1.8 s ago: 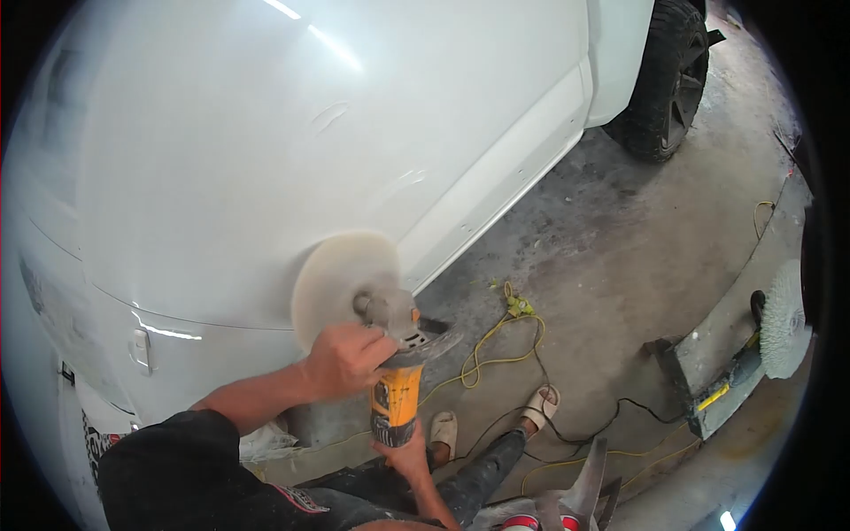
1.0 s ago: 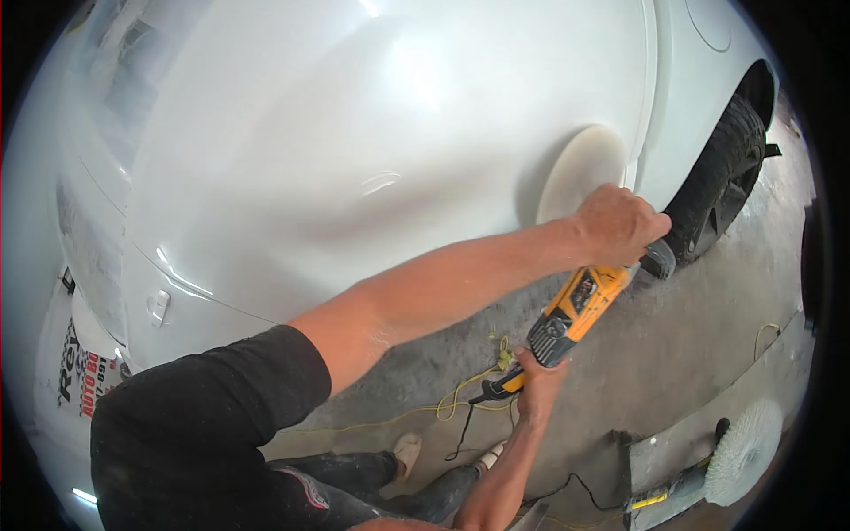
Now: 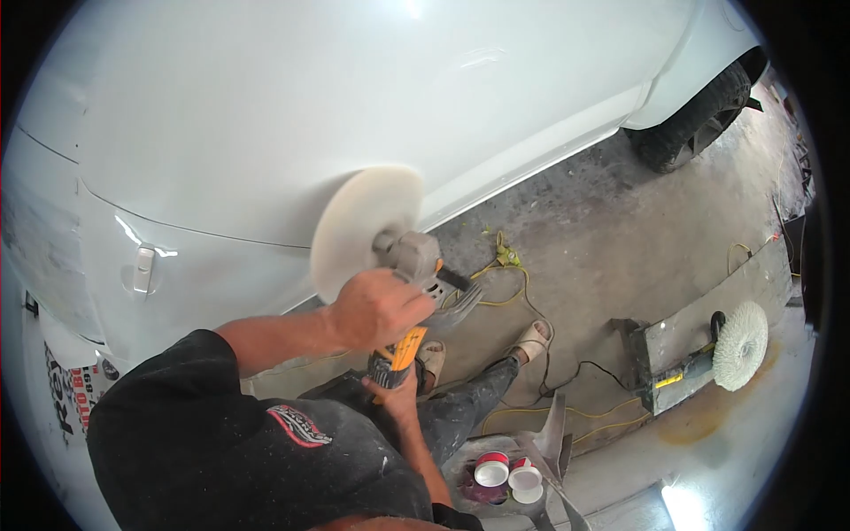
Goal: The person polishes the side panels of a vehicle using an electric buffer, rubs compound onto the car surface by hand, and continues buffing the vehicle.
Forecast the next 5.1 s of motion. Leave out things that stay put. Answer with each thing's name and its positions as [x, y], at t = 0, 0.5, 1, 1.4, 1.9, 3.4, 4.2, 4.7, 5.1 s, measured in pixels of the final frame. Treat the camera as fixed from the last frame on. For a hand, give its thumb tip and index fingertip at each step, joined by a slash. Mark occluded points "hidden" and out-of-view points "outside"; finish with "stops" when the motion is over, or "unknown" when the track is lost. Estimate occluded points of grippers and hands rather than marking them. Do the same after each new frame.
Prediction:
orange electric buffer with round pad: [402, 295] [609, 192] [687, 135] [601, 165] [548, 197] [681, 95] [681, 93] [739, 69] [732, 63]
left hand: [418, 319]/[411, 312] [651, 175]/[648, 171] [718, 124]/[720, 116] [634, 184]/[657, 167] [579, 244]/[569, 222] [725, 109]/[735, 95] [724, 95]/[723, 85] unknown
right hand: [364, 378]/[392, 353] [549, 281]/[561, 265] [630, 214]/[643, 200] [551, 290]/[575, 260] [541, 320]/[569, 273] [633, 242]/[656, 214] [634, 203]/[661, 180] [698, 165]/[720, 154] [691, 163]/[713, 149]

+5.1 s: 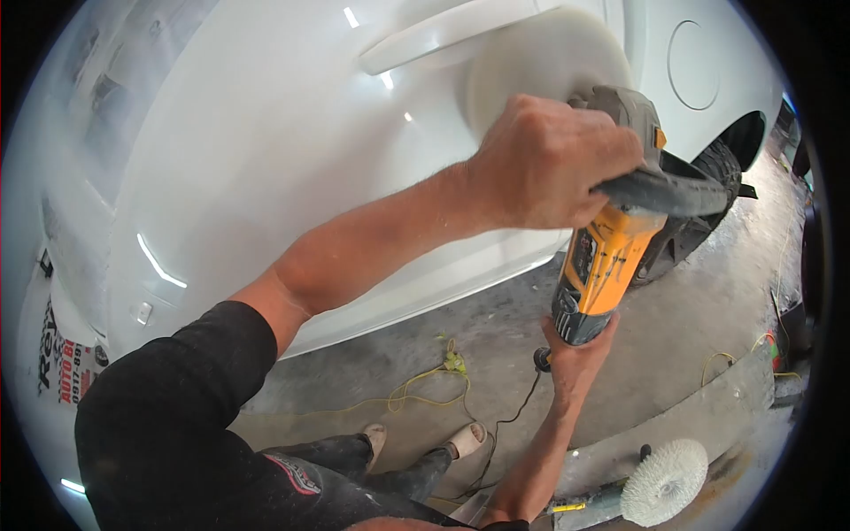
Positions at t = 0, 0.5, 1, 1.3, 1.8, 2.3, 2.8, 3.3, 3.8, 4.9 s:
orange electric buffer with round pad: [614, 186] [479, 238] [393, 311] [557, 251] [389, 323] [250, 387] [362, 336] [260, 331] [254, 328] [316, 366]
left hand: [608, 181]/[609, 165] [423, 290]/[388, 286] [382, 359]/[368, 360] [601, 246]/[586, 243] [358, 361]/[337, 358] [221, 407]/[208, 407] [345, 362]/[331, 364] [193, 379]/[176, 375] [187, 360]/[169, 359] [301, 388]/[293, 386]
right hand: [546, 318]/[599, 296] [455, 359]/[501, 337] [371, 411]/[408, 383] [487, 352]/[520, 335] [371, 414]/[409, 392] [263, 444]/[288, 429] [339, 408]/[370, 393] [289, 413]/[319, 394] [280, 415]/[321, 400] [292, 424]/[320, 410]

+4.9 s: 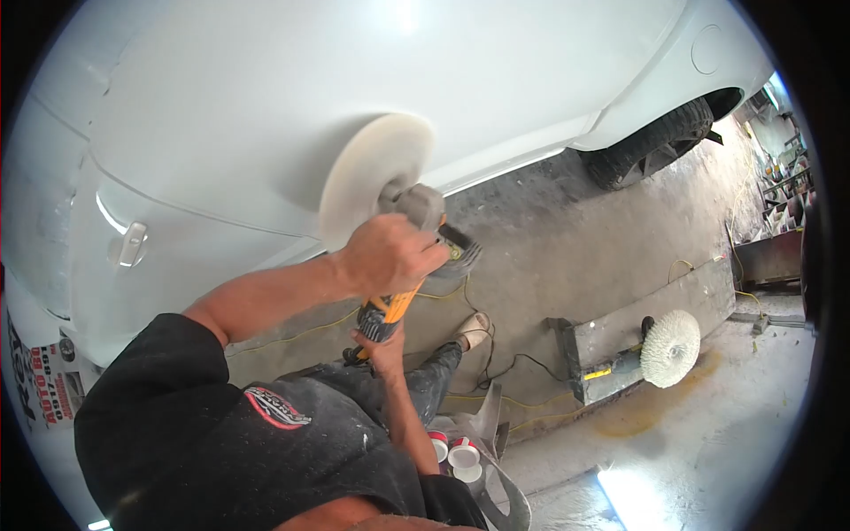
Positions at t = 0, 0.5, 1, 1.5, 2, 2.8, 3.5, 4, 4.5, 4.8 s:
orange electric buffer with round pad: [401, 246] [583, 173] [548, 196] [331, 287] [321, 298] [330, 302] [446, 250] [540, 211] [561, 205] [567, 205]
left hand: [427, 262]/[421, 260] [618, 171]/[615, 169] [583, 194]/[584, 190] [346, 302]/[339, 298] [336, 306]/[332, 304] [339, 304]/[337, 300] [449, 245]/[450, 238] [549, 205]/[553, 196] [591, 203]/[591, 201] [594, 204]/[593, 204]
right hand: [353, 332]/[380, 307] [507, 239]/[521, 228] [478, 261]/[488, 251] [308, 355]/[321, 341] [295, 355]/[308, 341] [305, 361]/[320, 349] [405, 313]/[430, 306] [495, 274]/[516, 268] [510, 257]/[515, 247] [517, 249]/[516, 242]

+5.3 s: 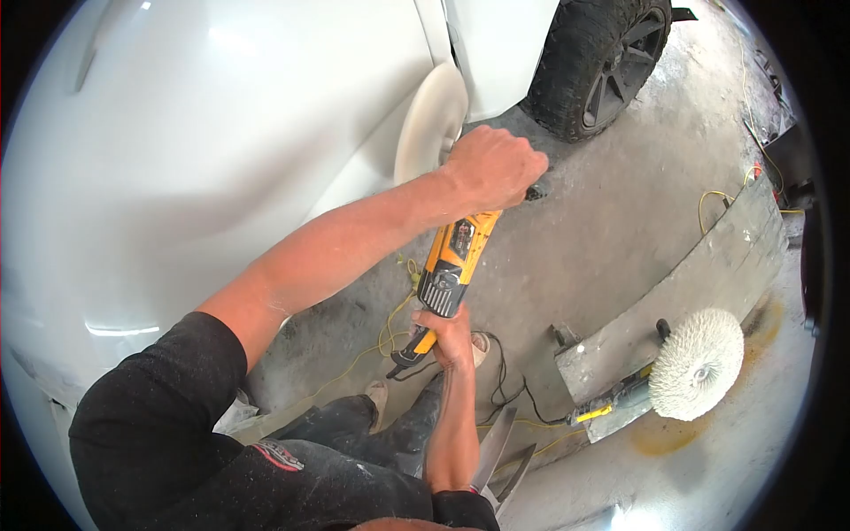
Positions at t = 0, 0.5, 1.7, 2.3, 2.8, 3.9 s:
orange electric buffer with round pad: [462, 206] [481, 160] hidden hidden hidden hidden
left hand: [514, 176]/[511, 174] [564, 137]/[560, 141] unknown
right hand: [415, 313]/[429, 291] [411, 294]/[418, 263] [434, 124]/[505, 10] unknown

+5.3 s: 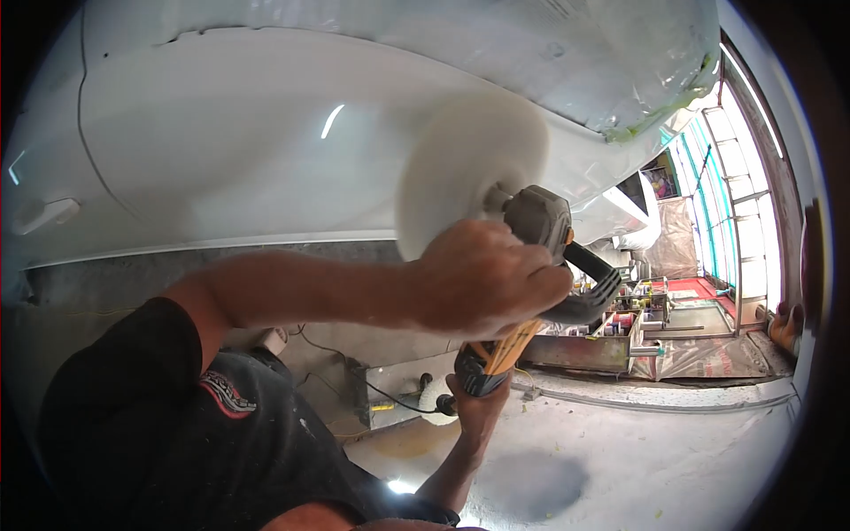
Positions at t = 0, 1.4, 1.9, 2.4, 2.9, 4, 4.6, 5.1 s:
orange electric buffer with round pad: [518, 265] [625, 238] [516, 246] [320, 284] [458, 272] [413, 281] [446, 274] [500, 284]
left hand: [543, 301]/[531, 290] [667, 245]/[669, 234] [556, 305]/[547, 299] [307, 378]/[280, 388] [502, 305]/[500, 307] [445, 320]/[445, 324] [470, 314]/[470, 320] [534, 302]/[531, 298]
right hand: [450, 376]/[493, 352] [549, 305]/[564, 288] [457, 363]/[495, 337] [321, 377]/[362, 344] [363, 345]/[393, 328] [324, 334]/[354, 318] [351, 309]/[381, 296] [414, 309]/[430, 303]

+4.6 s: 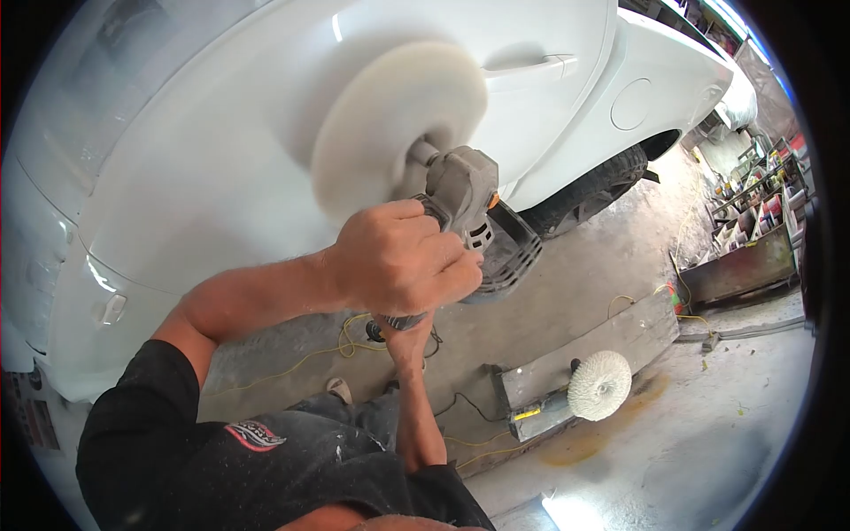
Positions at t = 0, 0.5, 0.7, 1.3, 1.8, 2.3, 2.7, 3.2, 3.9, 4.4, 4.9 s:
orange electric buffer with round pad: [445, 219] [552, 201] [551, 204] [238, 299] [173, 328] [151, 332] [130, 355] [220, 330] [201, 360] [260, 362] [274, 361]
left hand: [451, 258]/[446, 266] [605, 199]/[597, 194] [609, 196]/[603, 191] [175, 353]/[162, 359] [123, 377]/[118, 378] [108, 377]/[106, 379] [91, 394]/[81, 397] [181, 362]/[176, 361] [170, 398]/[162, 401] [242, 388]/[245, 388] [280, 396]/[281, 386]
right hand: [372, 309]/[415, 283] [463, 285]/[487, 270] [473, 292]/[494, 276] [264, 382]/[300, 360] [225, 405]/[240, 389] [213, 410]/[226, 389] [193, 410]/[198, 383] [244, 397]/[257, 388] [218, 422]/[237, 401] [255, 417]/[285, 401] [365, 474]/[375, 485]

